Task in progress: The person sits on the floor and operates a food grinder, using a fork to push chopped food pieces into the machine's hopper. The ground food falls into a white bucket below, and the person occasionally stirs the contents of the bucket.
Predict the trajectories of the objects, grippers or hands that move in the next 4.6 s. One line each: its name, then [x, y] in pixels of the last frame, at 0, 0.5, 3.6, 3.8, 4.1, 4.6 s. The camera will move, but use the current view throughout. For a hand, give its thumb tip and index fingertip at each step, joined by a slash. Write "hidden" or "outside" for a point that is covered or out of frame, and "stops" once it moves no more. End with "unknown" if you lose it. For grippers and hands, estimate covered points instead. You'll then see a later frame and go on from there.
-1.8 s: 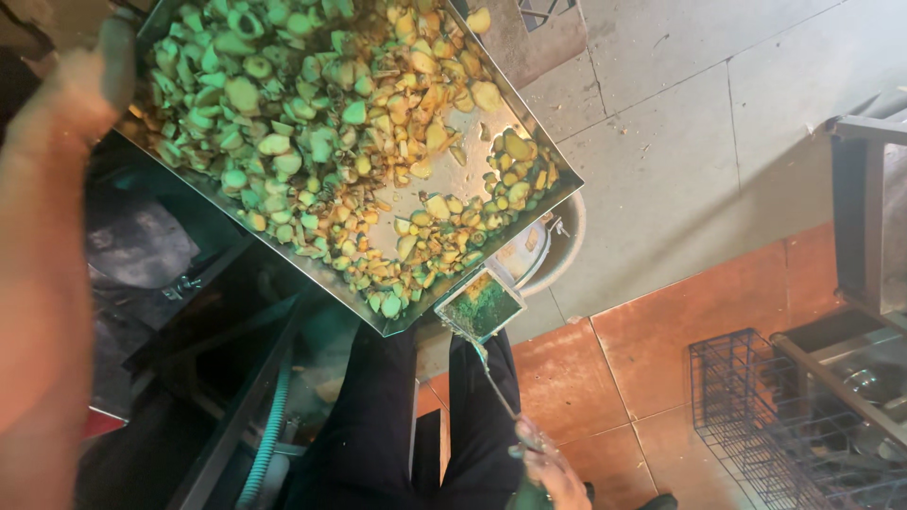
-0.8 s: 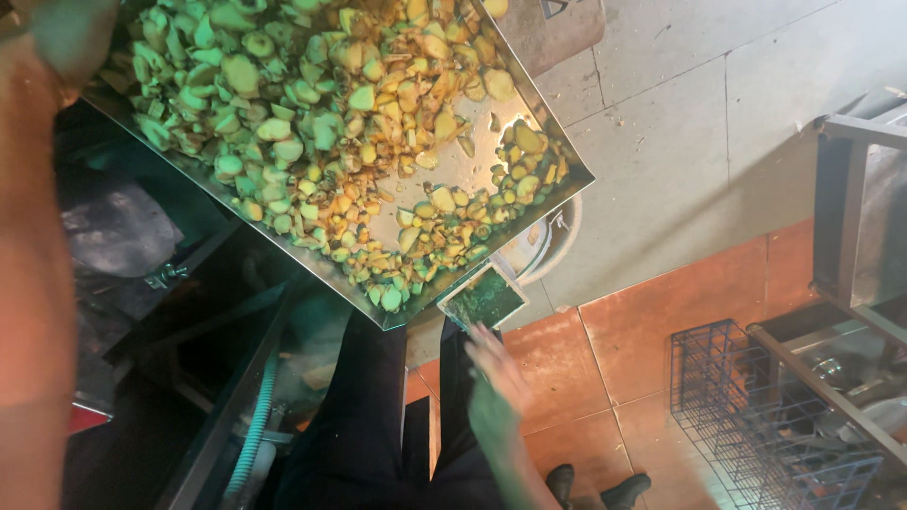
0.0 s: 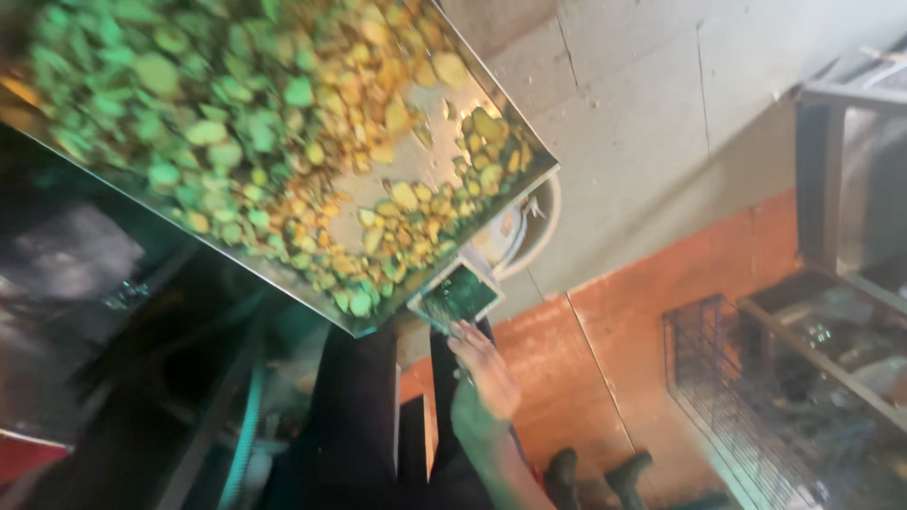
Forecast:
metal fork: [465, 340] [475, 373] [481, 396] [471, 390] [535, 368] [508, 354]
right hand: [457, 354]/[454, 337] [486, 444]/[492, 424] [536, 501]/[540, 482] [522, 449]/[531, 436] [597, 432]/[608, 421] [550, 403]/[553, 393]

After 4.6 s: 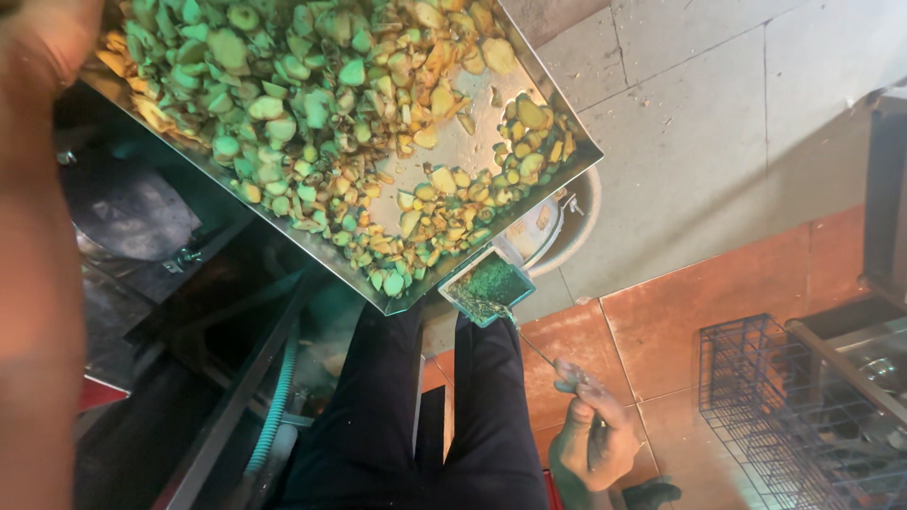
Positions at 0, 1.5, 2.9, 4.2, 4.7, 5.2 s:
metal fork: [536, 348] [498, 364] [501, 352] [536, 309] [514, 301] [520, 339]
left hand: [97, 12]/outside [120, 21]/outside outside [109, 14]/outside [99, 11]/outside [125, 36]/outside
right hand: [576, 401]/[579, 391] [506, 430]/[505, 420] [507, 378]/[501, 361] [558, 331]/[559, 314] [527, 331]/[521, 306] [534, 375]/[529, 362]

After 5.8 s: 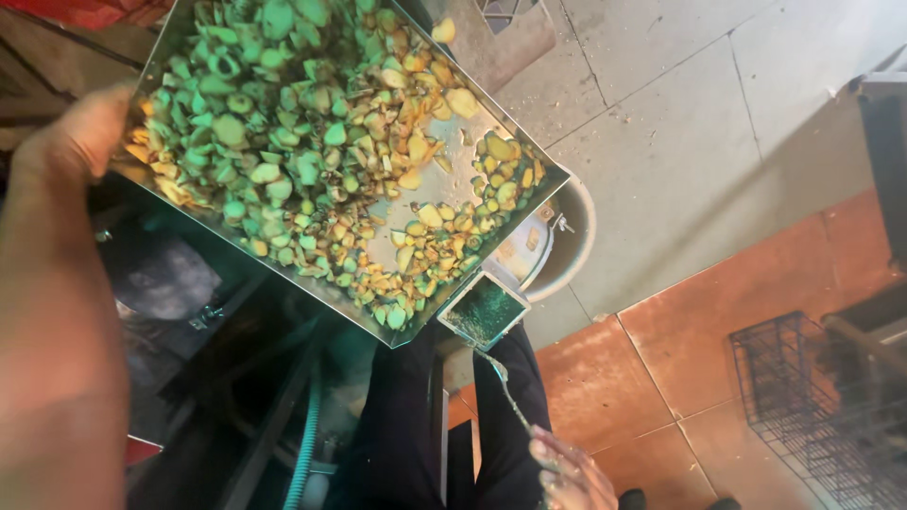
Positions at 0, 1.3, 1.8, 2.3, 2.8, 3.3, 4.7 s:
metal fork: [512, 402] [502, 356] [485, 328] [510, 379] [511, 378] [512, 367] [531, 377]
left hand: [140, 89]/[158, 104] [124, 104]/[126, 92] [129, 95]/[127, 84] [138, 89]/[136, 110] [127, 102]/[132, 109] [141, 99]/[139, 107] [152, 79]/[163, 98]
right hand: [542, 488]/[544, 474] [517, 380]/[514, 372] [496, 355]/[486, 345] [535, 447]/[545, 431] [538, 432]/[545, 427] [529, 415]/[537, 410] [565, 441]/[566, 425]

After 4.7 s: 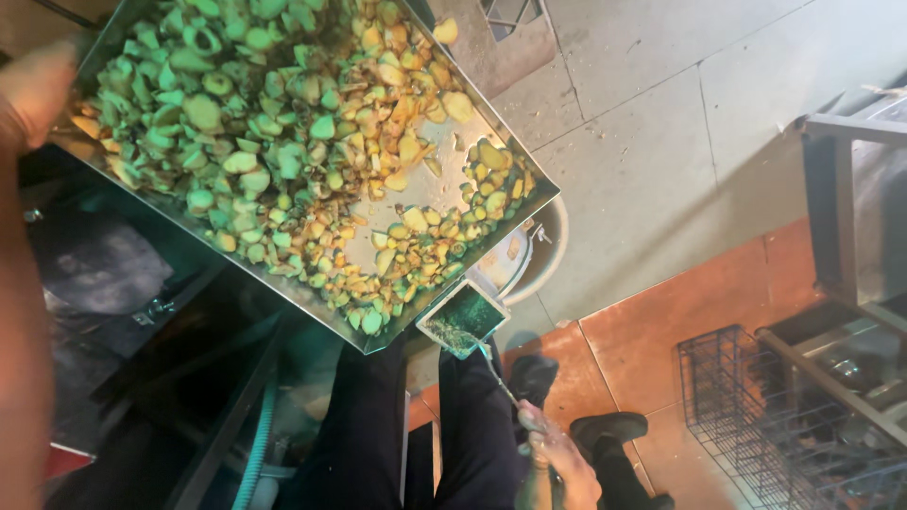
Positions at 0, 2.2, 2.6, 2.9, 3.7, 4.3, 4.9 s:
metal fork: [502, 384] [477, 372] [494, 363] [502, 394] [479, 362] [493, 360] [492, 379]
left hand: [102, 40]/[114, 62] [104, 70]/[93, 53] [106, 66]/[107, 70] [98, 39]/[93, 63] [103, 56]/[129, 68] [83, 55]/[98, 47] [87, 47]/[103, 61]
right hand: [531, 448]/[533, 432] [488, 400]/[486, 400] [515, 408]/[515, 401] [530, 458]/[539, 446] [492, 375]/[488, 357] [506, 403]/[502, 389] [500, 411]/[500, 400]

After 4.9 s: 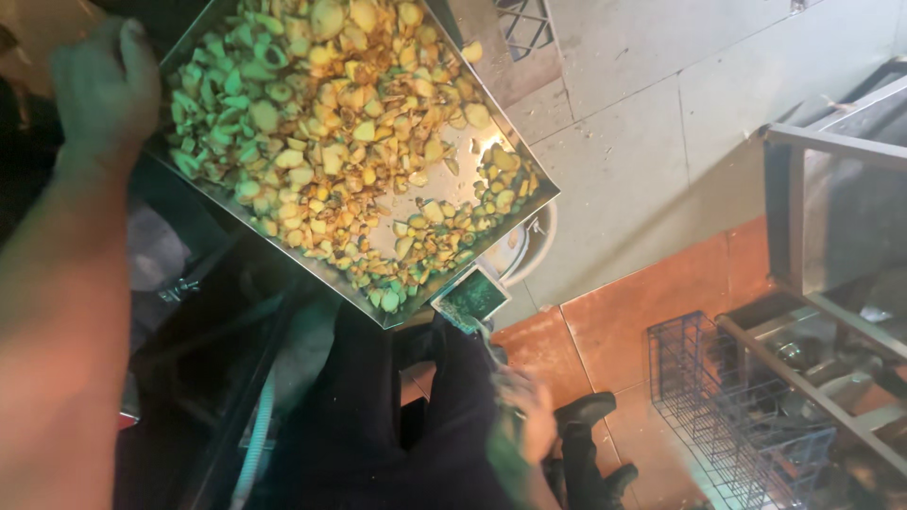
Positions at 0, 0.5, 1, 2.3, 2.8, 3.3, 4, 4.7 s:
metal fork: [492, 351] hidden hidden [499, 281] [517, 286] [511, 293] [515, 270] [518, 251]
left hand: [126, 39]/[136, 50] [197, 214]/[166, 195] [402, 328]/[380, 323] [426, 242]/[422, 245] [427, 249]/[415, 248] [431, 257]/[419, 249] [422, 264]/[419, 260] [401, 244]/[400, 237]
right hand: [498, 378]/[498, 369] [518, 339]/[507, 331] [571, 324]/[548, 316] [553, 290]/[517, 299] [566, 308]/[531, 309] [564, 288]/[522, 304] [505, 276]/[476, 283] [560, 275]/[556, 265]

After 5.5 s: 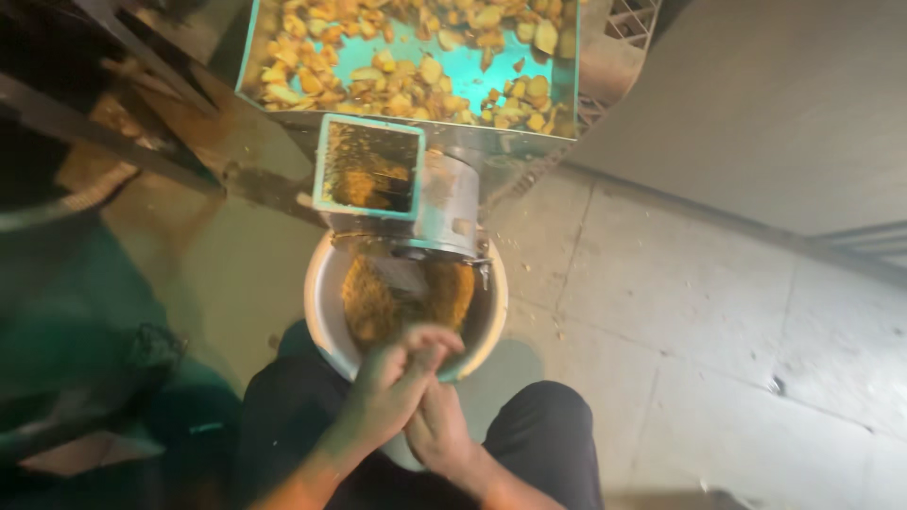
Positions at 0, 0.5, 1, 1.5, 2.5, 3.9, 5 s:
metal fork: [450, 204] [450, 144] [443, 132] [454, 130] [460, 132] [452, 130] [456, 307]
round metal grinder cover: [429, 254] [429, 254] [429, 254] [429, 254] [429, 254] [429, 254] [342, 282]
grinder wing-nut latch: [483, 266] [480, 253] [481, 248] [488, 238] [484, 254] [481, 265] [491, 265]
left hand: [431, 351]/[434, 333] [392, 148]/[403, 138] [401, 142]/[407, 135] [402, 138]/[413, 130] [410, 134]/[420, 127] [410, 136]/[416, 129] [429, 345]/[408, 305]
right hand: [408, 387]/[400, 383] [497, 259]/[476, 261] [495, 248]/[501, 250] [484, 245]/[494, 241] [490, 271]/[486, 261] [474, 265]/[483, 252] [440, 343]/[431, 324]

